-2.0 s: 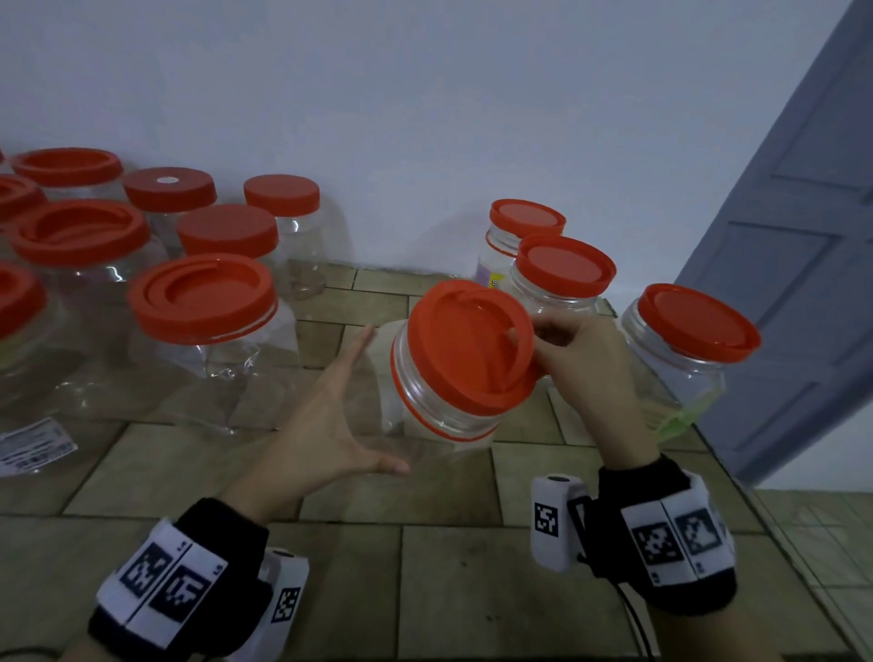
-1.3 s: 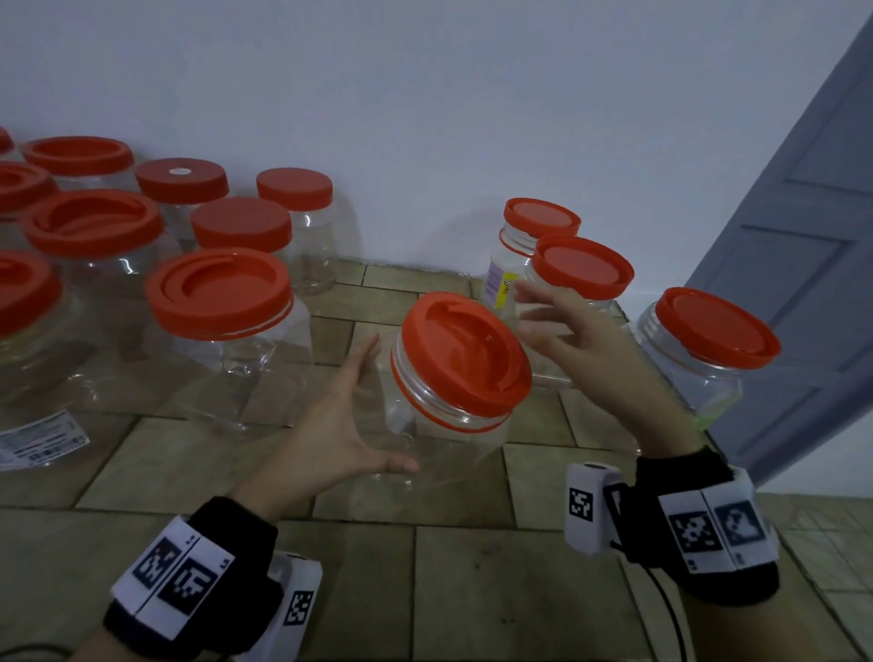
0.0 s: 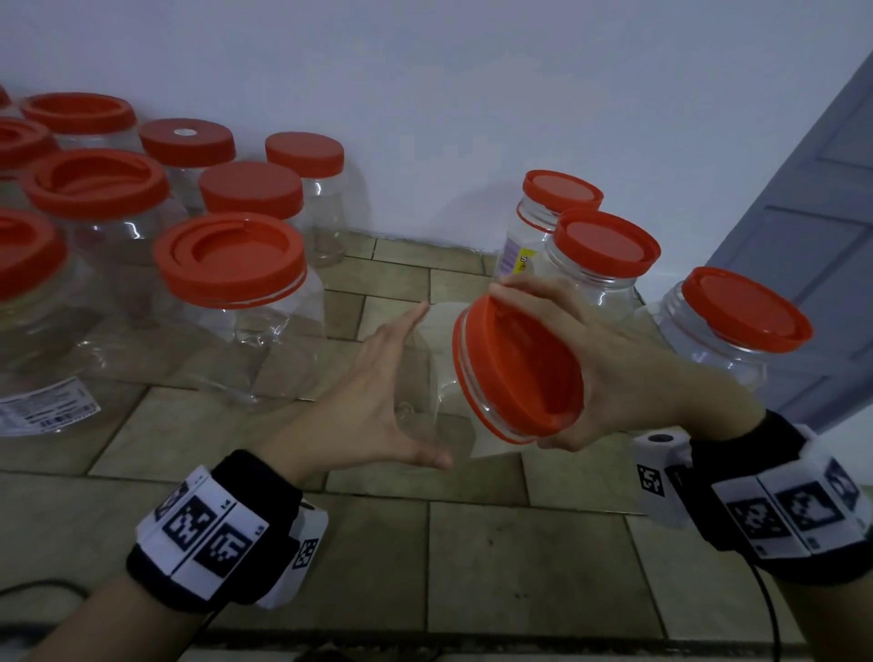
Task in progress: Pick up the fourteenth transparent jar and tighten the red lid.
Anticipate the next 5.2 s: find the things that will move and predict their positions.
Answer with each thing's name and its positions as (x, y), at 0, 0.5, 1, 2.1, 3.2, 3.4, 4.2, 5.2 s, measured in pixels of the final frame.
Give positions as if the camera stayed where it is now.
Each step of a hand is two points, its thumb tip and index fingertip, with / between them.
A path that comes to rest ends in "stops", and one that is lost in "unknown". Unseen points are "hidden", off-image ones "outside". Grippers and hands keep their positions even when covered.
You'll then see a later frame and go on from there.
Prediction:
clear jar with red neck ring: (443, 382) (461, 380) (464, 379) (487, 377) (475, 368) (468, 364) (455, 379) (439, 243)
red plastic lid: (522, 366) (538, 361) (541, 365) (556, 362) (547, 349) (534, 346) (479, 308) (444, 181)
left hand: (465, 474)/(434, 296) (474, 464)/(446, 296) (480, 467)/(453, 299) (502, 465)/(471, 297) (500, 462)/(460, 290) (497, 457)/(454, 288) (451, 419)/(413, 278) (393, 391)/(391, 361)
right hand: (522, 452)/(484, 286) (544, 439)/(509, 262) (539, 437)/(504, 285) (534, 349)/(537, 286) (539, 404)/(529, 272) (519, 367)/(532, 269) (477, 360)/(519, 280) (425, 210)/(475, 179)

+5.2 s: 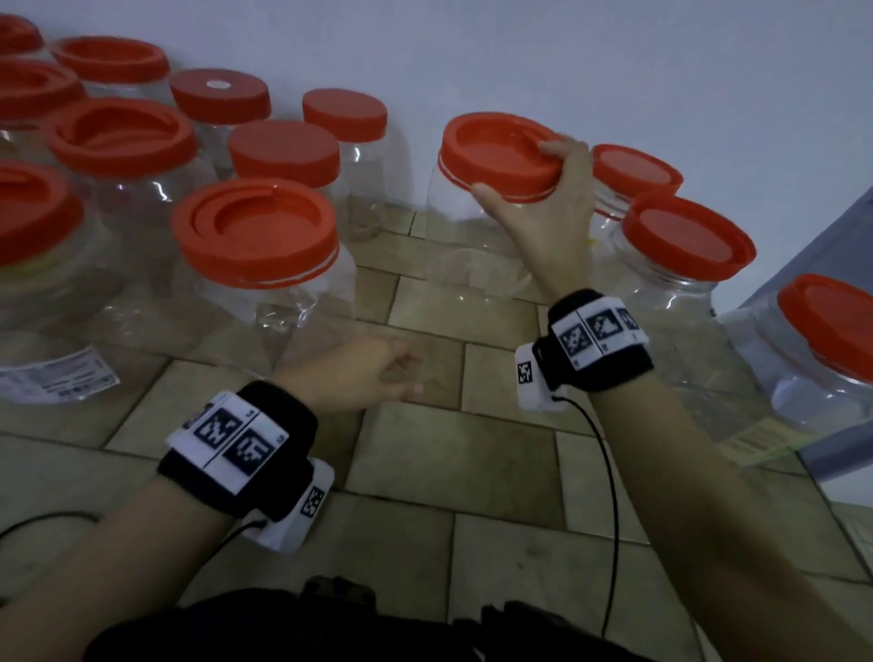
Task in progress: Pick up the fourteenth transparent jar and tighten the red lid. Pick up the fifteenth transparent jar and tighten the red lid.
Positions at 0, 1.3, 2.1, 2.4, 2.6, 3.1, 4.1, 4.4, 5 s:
clear jar with red neck ring: (488, 225) (436, 219) stops
red plastic lid: (501, 153) (447, 150) stops
plain clear jar: (655, 300) (655, 300) (644, 298) (641, 303) (639, 305) (577, 316) (532, 405) (515, 383) (527, 394)
red plastic lid: (687, 236) (687, 236) (694, 234) (696, 235) (708, 227) (707, 230) (572, 317) (571, 317) (593, 337)
left hand: (423, 387)/(423, 352) (482, 375)/(490, 343) (662, 324)/(599, 225) (654, 336)/(594, 246) (618, 333)/(580, 241) (547, 367)/(504, 236) (507, 429)/(482, 275) (498, 422)/(464, 269) (509, 443)/(478, 271)
right hand: (477, 186)/(537, 151) (591, 243)/(617, 190) (665, 274)/(675, 243) (670, 273)/(683, 247) (713, 250)/(736, 215) (795, 224)/(809, 195) (565, 349)/(583, 230) (539, 392)/(568, 227) (596, 420)/(554, 242)

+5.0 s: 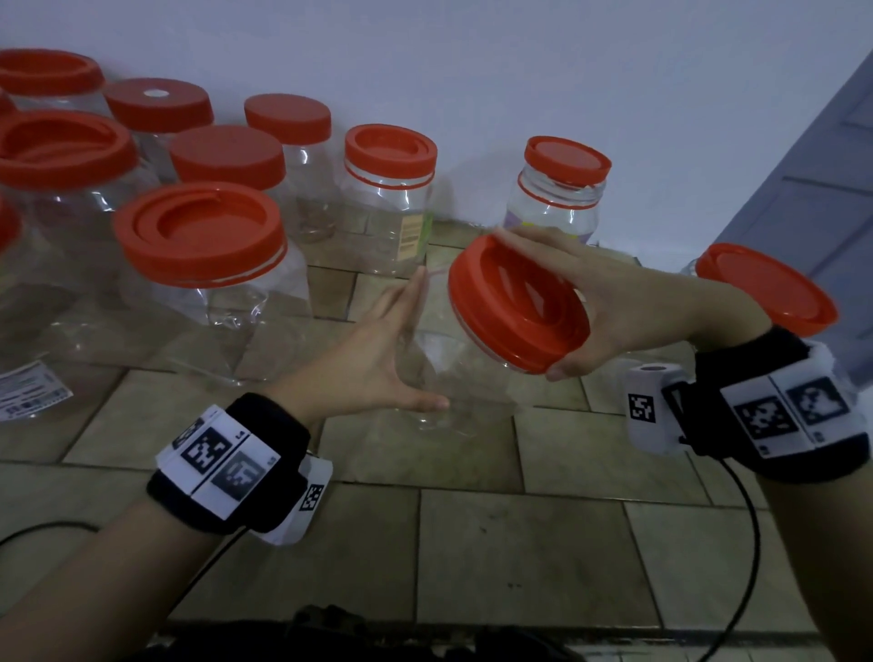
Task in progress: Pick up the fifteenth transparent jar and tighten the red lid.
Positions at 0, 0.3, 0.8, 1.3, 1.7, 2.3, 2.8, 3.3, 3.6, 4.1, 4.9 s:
plain clear jar: (461, 358) (460, 354) (467, 365) (467, 370) (468, 367) (434, 331) (404, 302) (383, 261) stops
red plastic lid: (517, 303) (514, 306) (528, 318) (533, 331) (526, 332) (490, 286) (424, 242) (373, 188) (366, 174) (386, 180) (386, 180)
left hand: (461, 413)/(423, 258) (462, 409)/(426, 260) (466, 416)/(432, 260) (466, 423)/(435, 267) (470, 423)/(441, 269) (416, 402)/(387, 262) (368, 396)/(370, 373) (370, 395)/(379, 378) (373, 398)/(380, 383) (384, 369)/(400, 350) (624, 352)/(633, 300)
right hand: (528, 379)/(486, 224) (508, 376)/(509, 223) (517, 357)/(509, 226) (515, 361)/(508, 230) (492, 392)/(500, 242) (450, 327)/(492, 208) (388, 272)/(423, 183) (344, 213)/(380, 174) (337, 193)/(377, 158) (413, 231)/(443, 188) (776, 336)/(781, 286)

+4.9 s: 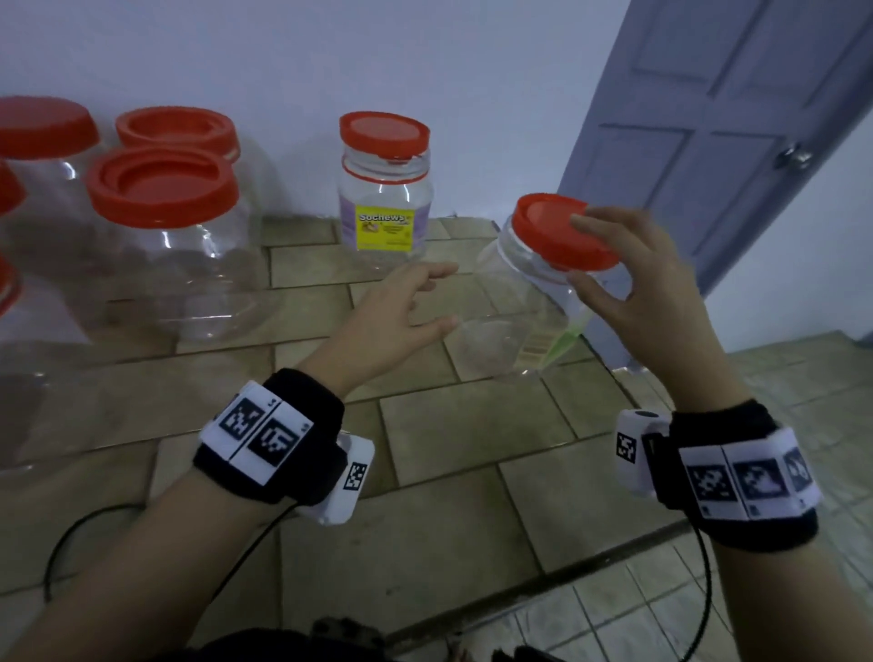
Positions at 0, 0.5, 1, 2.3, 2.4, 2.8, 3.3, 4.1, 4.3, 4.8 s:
clear jar with green label: (525, 307) (555, 302) (557, 296) (405, 319) (404, 319) (402, 312) (416, 311) (429, 313) (432, 314) (436, 314)
red plastic lid: (565, 231) (709, 212) (755, 202) (435, 223) (427, 217) (402, 192) (407, 194) (440, 156) (465, 211) (469, 208)
left hand: (459, 318)/(458, 265) (566, 331)/(485, 237) (564, 331)/(487, 234) (413, 378)/(356, 220) (413, 372)/(355, 216) (417, 371)/(362, 222) (434, 364)/(386, 220) (443, 371)/(404, 222) stops
right hand: (573, 273)/(572, 224) (579, 273)/(563, 236) (621, 215)/(629, 190) (483, 199)/(469, 193) (461, 205)/(458, 155) (453, 325)/(400, 193) (456, 328)/(420, 188) (491, 321)/(418, 180) (452, 282)/(435, 203) (445, 312)/(419, 201)

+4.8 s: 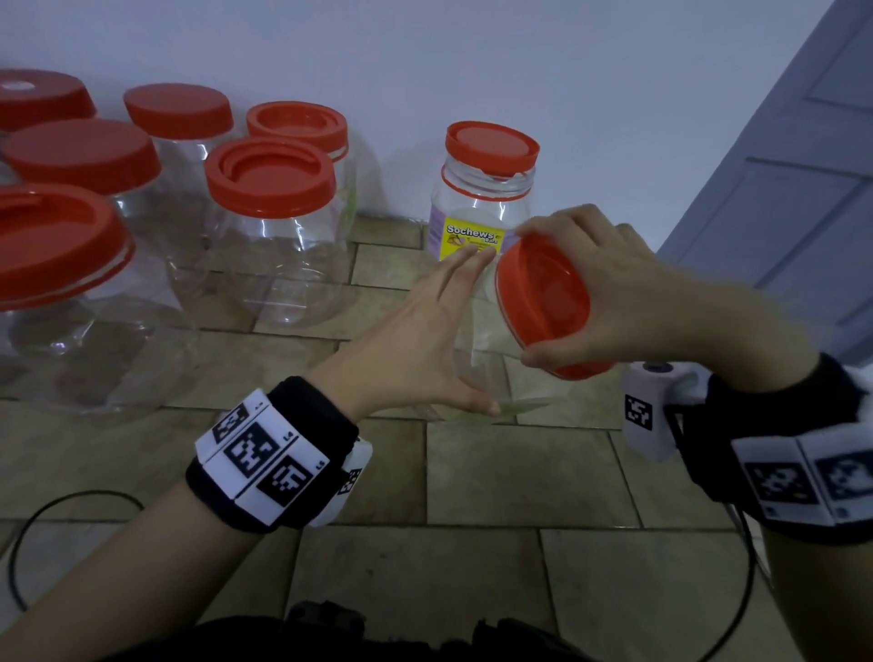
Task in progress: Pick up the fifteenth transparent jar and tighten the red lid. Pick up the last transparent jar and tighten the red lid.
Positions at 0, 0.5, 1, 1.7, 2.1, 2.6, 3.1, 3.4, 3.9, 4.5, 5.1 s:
clear jar with green label: (502, 355) (492, 358) (498, 356) (500, 357) (506, 357) (510, 359) (474, 379) (425, 370) (325, 361) (288, 351) (295, 346)
red plastic lid: (551, 303) (543, 306) (545, 303) (553, 304) (556, 306) (548, 299) (505, 306) (446, 294) (309, 281) (264, 257) (273, 258)
left hand: (500, 415)/(490, 247) (495, 418)/(478, 247) (498, 416)/(486, 248) (504, 417)/(486, 247) (507, 417)/(490, 250) (518, 416)/(488, 249) (429, 419)/(409, 264) (287, 443)/(301, 392) (210, 427)/(222, 408) (209, 432)/(232, 422) (430, 425)/(434, 401)
right hand: (511, 360)/(508, 229) (520, 357)/(526, 234) (512, 367)/(523, 225) (512, 315)/(537, 210) (522, 316)/(556, 215) (509, 363)/(539, 217) (471, 360)/(491, 222) (413, 361)/(438, 212) (269, 344)/(298, 204) (223, 293)/(273, 184) (457, 279)/(456, 236)

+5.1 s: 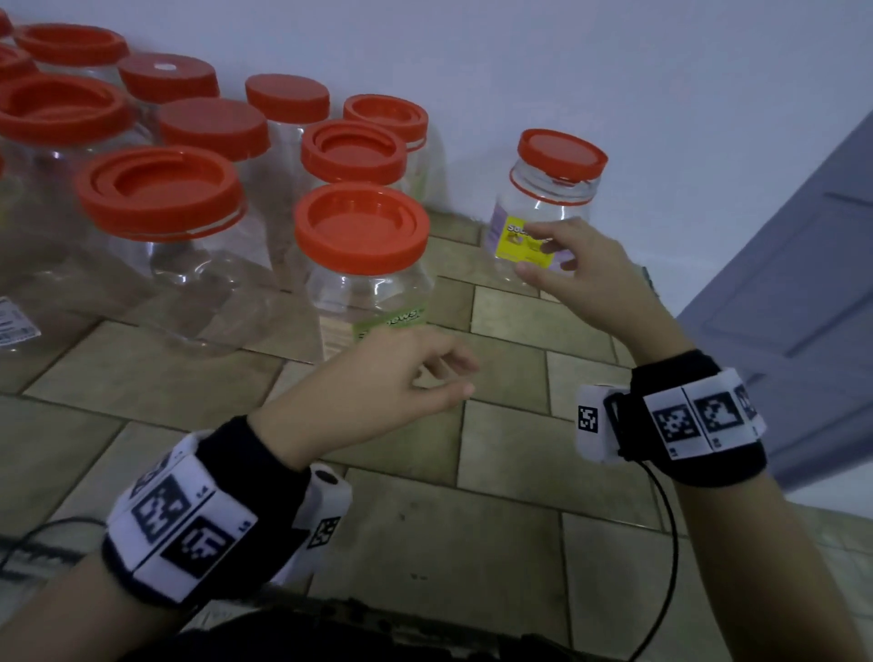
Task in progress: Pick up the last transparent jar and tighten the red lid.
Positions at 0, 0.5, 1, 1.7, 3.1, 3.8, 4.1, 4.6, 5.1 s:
clear jar with yellow-purple label: (539, 218) (539, 218) (547, 223) (549, 223) (560, 338) (550, 352) (541, 352) (585, 388) (623, 423)
red plastic lid: (562, 153) (562, 153) (563, 154) (572, 157) (636, 299) (662, 352) (661, 371) (729, 418) (779, 459)
left hand: (480, 385)/(484, 368) (594, 262)/(591, 224) (561, 238)/(514, 175) (566, 234)/(493, 177) (591, 413)/(559, 248) (571, 460)/(583, 269) (559, 476)/(596, 289) (622, 506)/(643, 326) (648, 537)/(705, 365)
right hand: (517, 267)/(520, 229) (627, 264)/(629, 229) (588, 188)/(583, 159) (589, 193)/(582, 171) (691, 257)/(681, 239) (632, 426)/(635, 249) (635, 377)/(645, 275) (738, 389)/(716, 329) (783, 403)/(735, 345)

